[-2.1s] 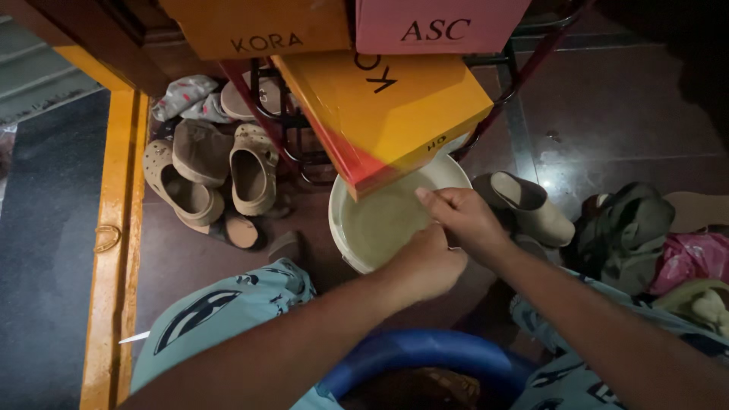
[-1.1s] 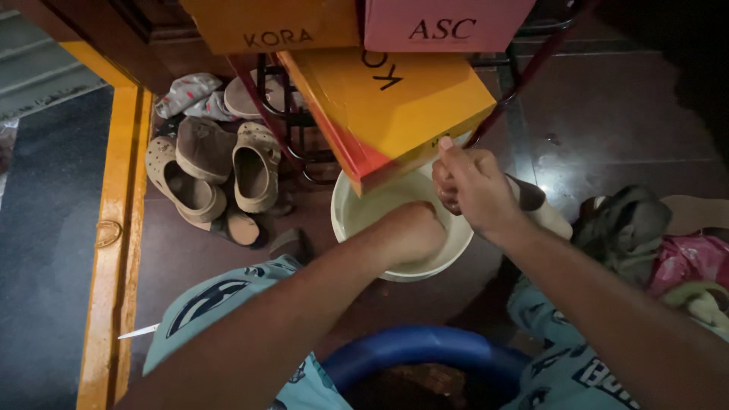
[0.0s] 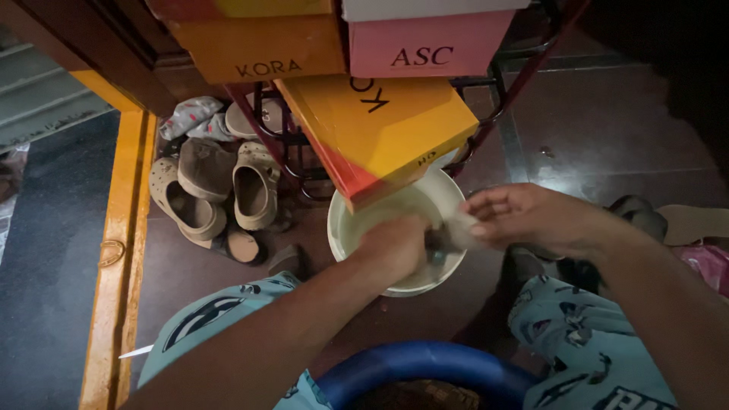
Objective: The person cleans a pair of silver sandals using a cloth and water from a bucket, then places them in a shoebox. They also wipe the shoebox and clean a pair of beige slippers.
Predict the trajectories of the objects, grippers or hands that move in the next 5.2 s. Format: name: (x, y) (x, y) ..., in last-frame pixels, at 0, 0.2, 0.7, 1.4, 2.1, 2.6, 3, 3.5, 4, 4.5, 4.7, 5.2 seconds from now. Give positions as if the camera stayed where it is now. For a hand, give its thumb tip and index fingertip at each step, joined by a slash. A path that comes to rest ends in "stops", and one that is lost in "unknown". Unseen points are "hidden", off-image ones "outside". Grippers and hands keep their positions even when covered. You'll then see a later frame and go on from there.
orange KORA shoebox: (378, 132) (378, 132) (378, 132) (378, 132) (375, 130) (390, 151) (381, 154) (383, 159) (378, 191) (414, 247) (413, 234) (399, 223)
grey cleaning cloth: (449, 236) (452, 230) (442, 180) (399, 235) (423, 223) (512, 206) (491, 203) (489, 200) (492, 284) (454, 370) (431, 349) (467, 328)
left hand: (431, 261)/(425, 245) (446, 261)/(431, 246) (346, 236)/(347, 231) (350, 210)/(351, 205) (359, 147)/(342, 154) (348, 168)/(350, 188) (310, 145)/(337, 154) (313, 143)/(330, 149) (314, 198)/(332, 201) (358, 227)/(374, 234) (372, 203)/(376, 212) (372, 195)/(345, 192)
right hand: (468, 231)/(459, 218) (459, 233)/(454, 211) (445, 186)/(457, 170) (396, 235)/(397, 216) (419, 223)/(414, 217) (471, 141)/(464, 159) (474, 127)/(460, 152) (450, 136)/(445, 144) (447, 218)/(439, 224) (437, 310)/(447, 281) (415, 296)/(442, 271) (435, 249)/(423, 275)

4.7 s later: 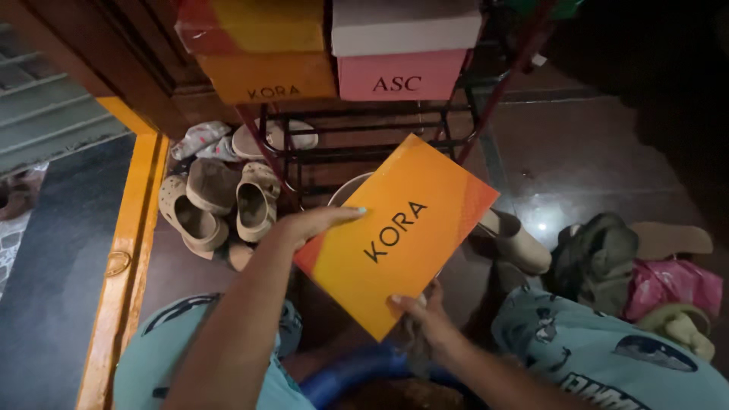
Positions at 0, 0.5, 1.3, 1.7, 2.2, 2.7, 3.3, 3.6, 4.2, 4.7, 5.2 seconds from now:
orange KORA shoebox: (395, 233) (381, 224) (382, 227) (381, 226) (376, 228) (376, 225) (377, 228) (386, 232) (387, 229) (385, 230) (381, 229)
grey cleaning cloth: (415, 342) (446, 319) (484, 266) (506, 249) hidden hidden (414, 170) (361, 198) (344, 200) (447, 200) (420, 172)
left hand: (359, 208)/(364, 218) (359, 200)/(336, 200) (369, 208)/(343, 199) (381, 235)/(342, 165) (382, 309)/(360, 205) (389, 287)/(392, 260) (389, 294)/(396, 260) (402, 301)/(400, 256) (396, 309)/(403, 258) (403, 300)/(399, 264) (400, 297)/(405, 246)
right hand: (399, 291)/(425, 272) (416, 247)/(407, 274) (465, 220)/(478, 204) (467, 215)/(476, 216) (450, 207)/(429, 156) (437, 190)/(418, 145) (424, 190)/(415, 163) (362, 224)/(352, 192) (375, 218)/(352, 206) (460, 217)/(453, 199) (422, 182)/(413, 153)

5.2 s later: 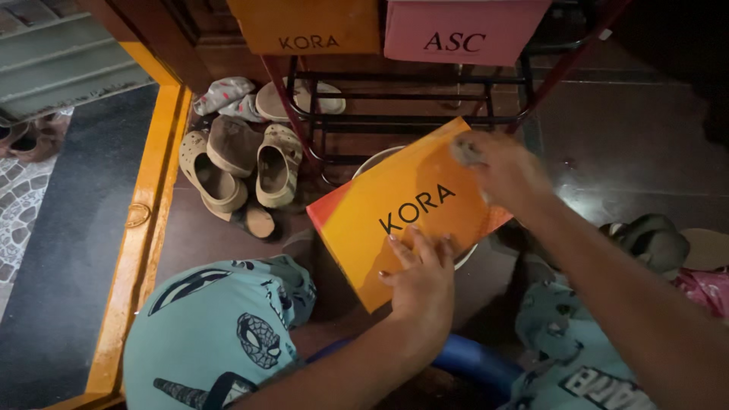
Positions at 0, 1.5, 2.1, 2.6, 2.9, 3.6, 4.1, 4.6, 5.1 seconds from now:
orange KORA shoebox: (413, 210) (416, 207) (417, 210) (409, 204) (417, 204) (415, 204) (411, 204) (411, 194) (414, 194)
grey cleaning cloth: (465, 150) (337, 210) (434, 250) (534, 184) (518, 208) (466, 239) (524, 191) (522, 232) (517, 204)
left hand: (429, 285)/(440, 231) (313, 215)/(321, 198) (341, 233)/(313, 194) (386, 261)/(396, 175) (392, 264)/(408, 183) (391, 262)/(406, 181) (373, 230)/(357, 183) (350, 186)/(321, 197) (371, 185)/(330, 160)
right hand: (466, 162)/(460, 128) (354, 228)/(338, 214) (459, 260)/(439, 261) (532, 197)/(548, 182) (500, 223)/(508, 215) (452, 245)/(463, 243) (540, 184)/(532, 176) (523, 208)/(508, 213) (526, 198)/(515, 192)

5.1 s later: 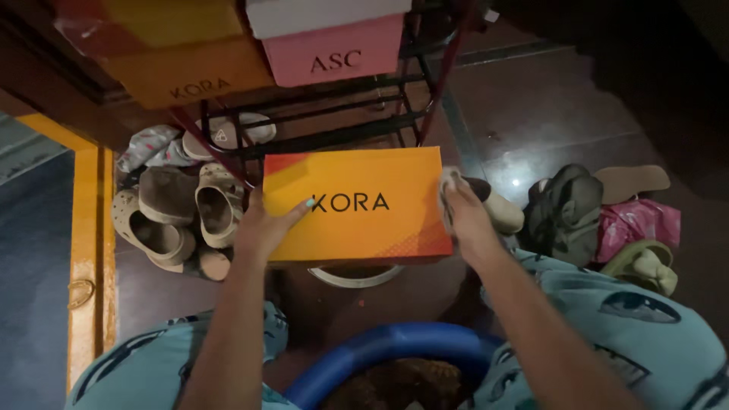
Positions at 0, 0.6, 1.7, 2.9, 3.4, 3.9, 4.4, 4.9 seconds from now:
orange KORA shoebox: (353, 205) (353, 207) (357, 222) (339, 216) stops
grey cleaning cloth: (449, 194) (448, 266) (461, 269) hidden (413, 254) (424, 294) (437, 339) (424, 209)
left hand: (308, 206)/(267, 191) (306, 205)/(270, 186) (308, 216)/(225, 202) (319, 186)/(270, 163) (322, 188)/(269, 172) (322, 188)/(286, 186) (323, 187)/(282, 183) (313, 222)/(282, 227)
right hand: (454, 187)/(446, 183) (455, 225)/(441, 228) (449, 218)/(455, 227) (391, 122)/(369, 127) (409, 219)/(392, 236) (381, 134)/(388, 140) (415, 304)/(416, 294) (377, 163)/(421, 152)

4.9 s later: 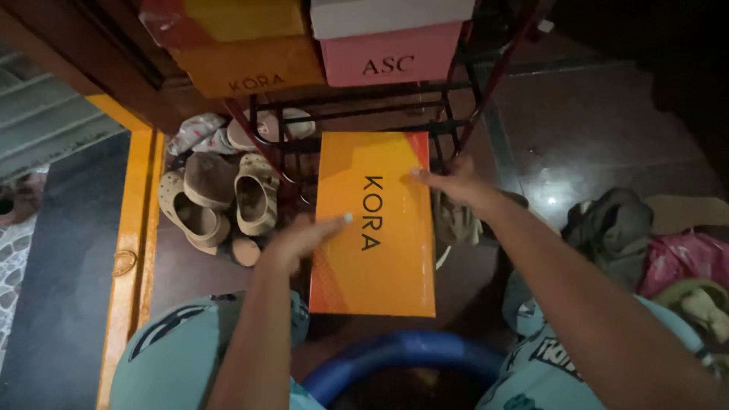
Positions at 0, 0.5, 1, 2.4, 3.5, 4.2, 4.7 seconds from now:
orange KORA shoebox: (372, 220) (371, 225) (398, 220) (390, 206) (388, 216) (403, 210) (516, 261)
grey cleaning cloth: (458, 219) (441, 196) (499, 263) (496, 264) (481, 279) stops
left hand: (347, 220)/(314, 221) (311, 285)/(332, 276) (318, 221)/(322, 216) (322, 183)/(311, 185) (318, 198)/(328, 212) (324, 177)/(339, 186) (404, 186)/(414, 193)
right hand: (416, 168)/(459, 161) (416, 137)/(417, 151) (482, 205)/(485, 200) (475, 198)/(477, 211) (455, 196)/(442, 208) (482, 208)/(473, 213) (632, 289)/(611, 267)

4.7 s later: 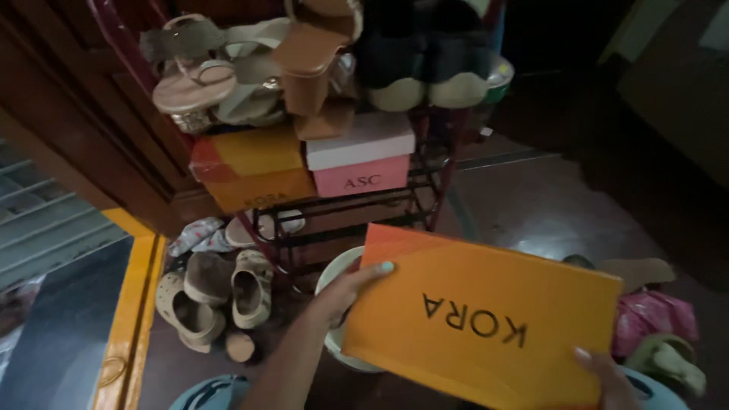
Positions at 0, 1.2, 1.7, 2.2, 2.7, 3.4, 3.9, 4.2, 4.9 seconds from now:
orange KORA shoebox: (481, 321) (450, 373) (474, 317) (501, 227) (492, 228) (444, 275) (371, 254) (331, 245) (307, 227)
left hand: (384, 267)/(393, 270) (392, 405)/(412, 352) (413, 308)/(437, 320) (430, 214)/(457, 206) (428, 213)/(460, 208) (386, 244)/(407, 256) (321, 217)/(334, 219) (286, 201)/(303, 199) (254, 207)/(263, 221)
right hand: (572, 337)/(559, 320) (579, 365)/(572, 312) (533, 295)/(544, 246) (502, 192)/(556, 141) (492, 195)/(541, 144) (475, 230)/(454, 243) (399, 205)/(378, 218) (362, 246)/(360, 250) (349, 220)/(344, 219)

